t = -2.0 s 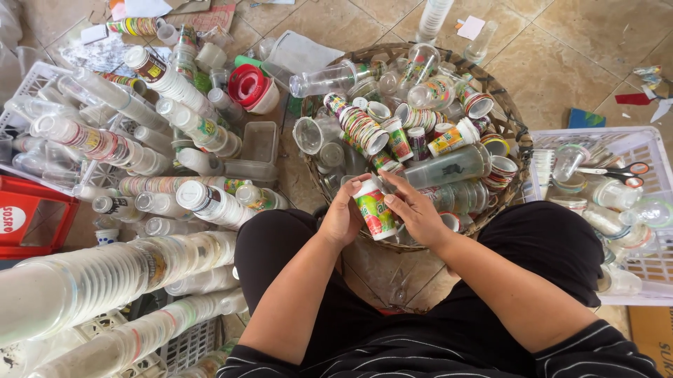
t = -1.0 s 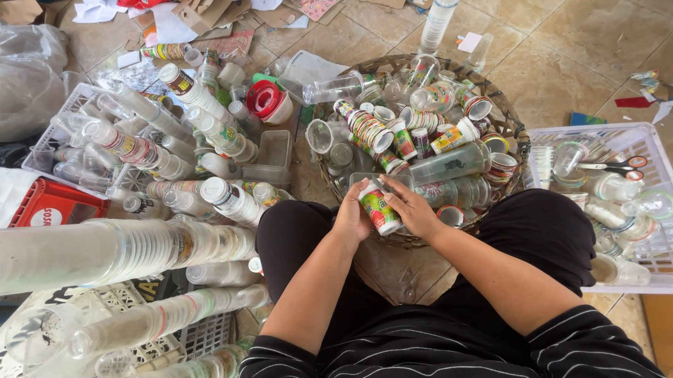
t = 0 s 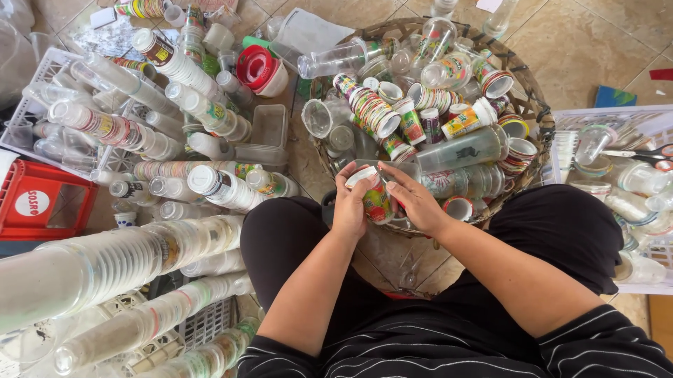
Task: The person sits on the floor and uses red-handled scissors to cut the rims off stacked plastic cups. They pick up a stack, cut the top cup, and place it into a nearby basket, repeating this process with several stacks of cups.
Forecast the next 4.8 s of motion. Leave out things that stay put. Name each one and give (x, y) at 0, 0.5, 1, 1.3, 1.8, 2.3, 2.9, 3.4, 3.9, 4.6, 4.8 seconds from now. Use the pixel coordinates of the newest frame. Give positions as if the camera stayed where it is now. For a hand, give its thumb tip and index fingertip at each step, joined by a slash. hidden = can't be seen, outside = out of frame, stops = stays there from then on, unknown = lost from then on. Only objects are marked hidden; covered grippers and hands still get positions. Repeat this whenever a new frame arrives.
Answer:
white plastic cup with green and red label: (372, 195) (370, 193) (370, 193) (372, 195) (370, 202) (369, 203) (362, 188) (359, 183) stops
red-handled cutting tool: (395, 200) (402, 203) (406, 206) (407, 207) (392, 192) (397, 192) (408, 204) (406, 206) (404, 204) stops
left hand: (374, 178)/(354, 166) (376, 184)/(355, 162) (376, 188)/(354, 162) (377, 190)/(357, 162) (355, 172)/(360, 167) (354, 172)/(370, 178) (372, 188)/(347, 160) (370, 190)/(344, 156) (369, 191)/(346, 153) (371, 191)/(351, 156) (375, 191)/(350, 155)

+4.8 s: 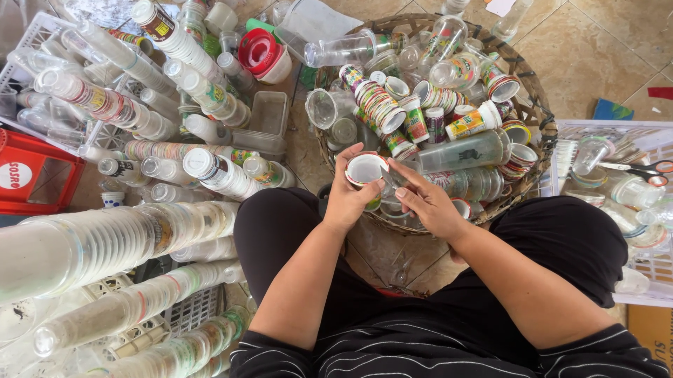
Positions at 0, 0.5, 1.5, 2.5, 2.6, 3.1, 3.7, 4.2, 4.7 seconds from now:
left hand: (383, 186)/(359, 148) (379, 190)/(358, 146) (374, 194)/(359, 145) (373, 195)/(357, 158) (370, 190)/(356, 155) (381, 186)/(362, 154) stops
right hand: (400, 190)/(391, 162) (404, 189)/(391, 165) (404, 187)/(389, 166) (405, 179)/(390, 163) (407, 177)/(393, 160) (402, 186)/(390, 160) (407, 181)/(394, 157) (402, 180)/(392, 156) (402, 181)/(390, 158)

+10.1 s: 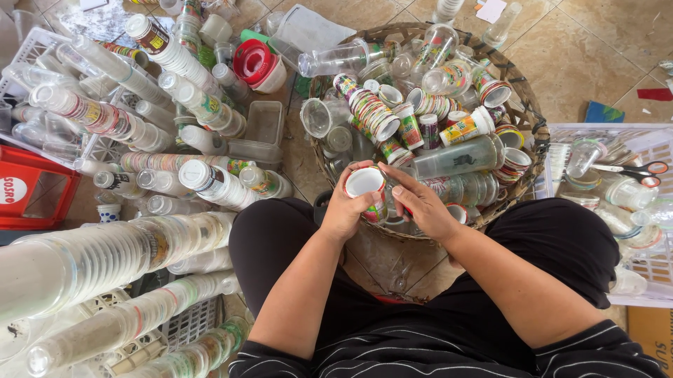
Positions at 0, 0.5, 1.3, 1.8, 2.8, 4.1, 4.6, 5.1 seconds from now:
white plastic cup with green and red label: (368, 192) (369, 192) (370, 193) (368, 196) (370, 196) (385, 182) (365, 175) (362, 181)
red-handled cutting tool: (404, 207) (405, 208) (413, 209) (409, 208) (414, 202) (429, 192) (428, 207) (411, 200)
left hand: (380, 198)/(366, 164) (377, 196)/(367, 164) (373, 197)/(366, 166) (364, 197)/(363, 167) (344, 171)/(371, 158) (396, 205)/(383, 154) (389, 203)/(362, 154) (385, 211)/(362, 162)
right hand: (397, 187)/(382, 166) (397, 188)/(382, 167) (402, 187)/(383, 166) (399, 186)/(381, 165) (407, 174)/(392, 159) (409, 168)/(411, 171) (410, 181)/(395, 165) (399, 202)/(388, 180)

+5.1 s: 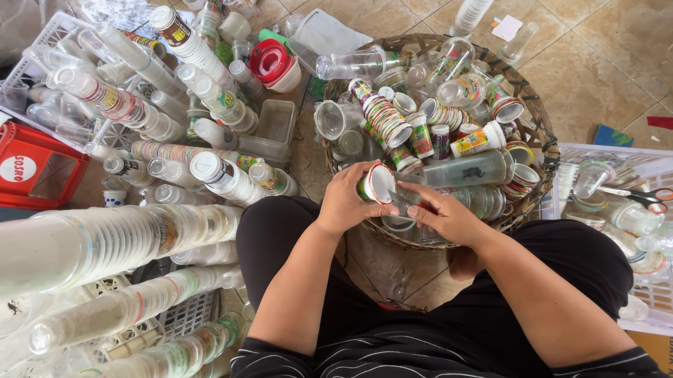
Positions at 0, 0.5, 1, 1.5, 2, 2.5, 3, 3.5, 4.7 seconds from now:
white plastic cup with green and red label: (376, 185) (380, 191) (376, 202) (375, 208) (371, 219) (371, 216) (381, 185) (313, 168) (273, 236)
red-handled cutting tool: (423, 208) (425, 202) (422, 206) (422, 212) (426, 209) (425, 207) (445, 198) (433, 190) (421, 190)
left hand: (398, 216)/(378, 166) (393, 212)/(379, 169) (376, 188)/(385, 192) (386, 234)/(381, 193) (376, 202)/(387, 213) (363, 191)/(386, 210) (381, 188)/(369, 169) (294, 201)/(280, 175) (270, 231)/(251, 224)
right hand: (411, 209)/(401, 186) (420, 203)/(408, 181) (421, 206)/(408, 184) (420, 216)/(403, 192) (421, 213)/(406, 192) (420, 208)/(403, 185) (415, 180)/(413, 176) (419, 183)/(415, 169) (410, 175)/(399, 170)

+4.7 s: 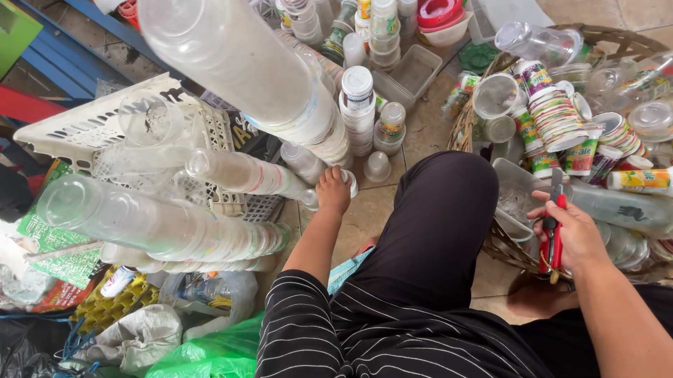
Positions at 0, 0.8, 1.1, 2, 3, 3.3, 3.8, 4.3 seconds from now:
red-handled cutting tool: (553, 226) (571, 240) (587, 233) (602, 235) (588, 223) (599, 223) (608, 224) (609, 225)
stack of colorful printed plastic cups: (551, 109) (551, 109) (551, 109) (551, 109) (553, 109) (544, 110) (610, 142) (607, 139)
left hand: (349, 181)/(336, 166) (354, 192)/(342, 176) (514, 271)/(526, 260) (478, 247)/(476, 244) (572, 145)/(518, 142) (561, 143)/(514, 147) (608, 192)/(557, 179) (637, 182)/(577, 174)
right hand: (551, 204)/(538, 193) (577, 209)/(565, 199) (603, 196)/(591, 186) (614, 207)/(603, 198) (594, 198)/(582, 190) (603, 198)/(590, 190) (609, 195)/(606, 203) (605, 196)/(603, 206)

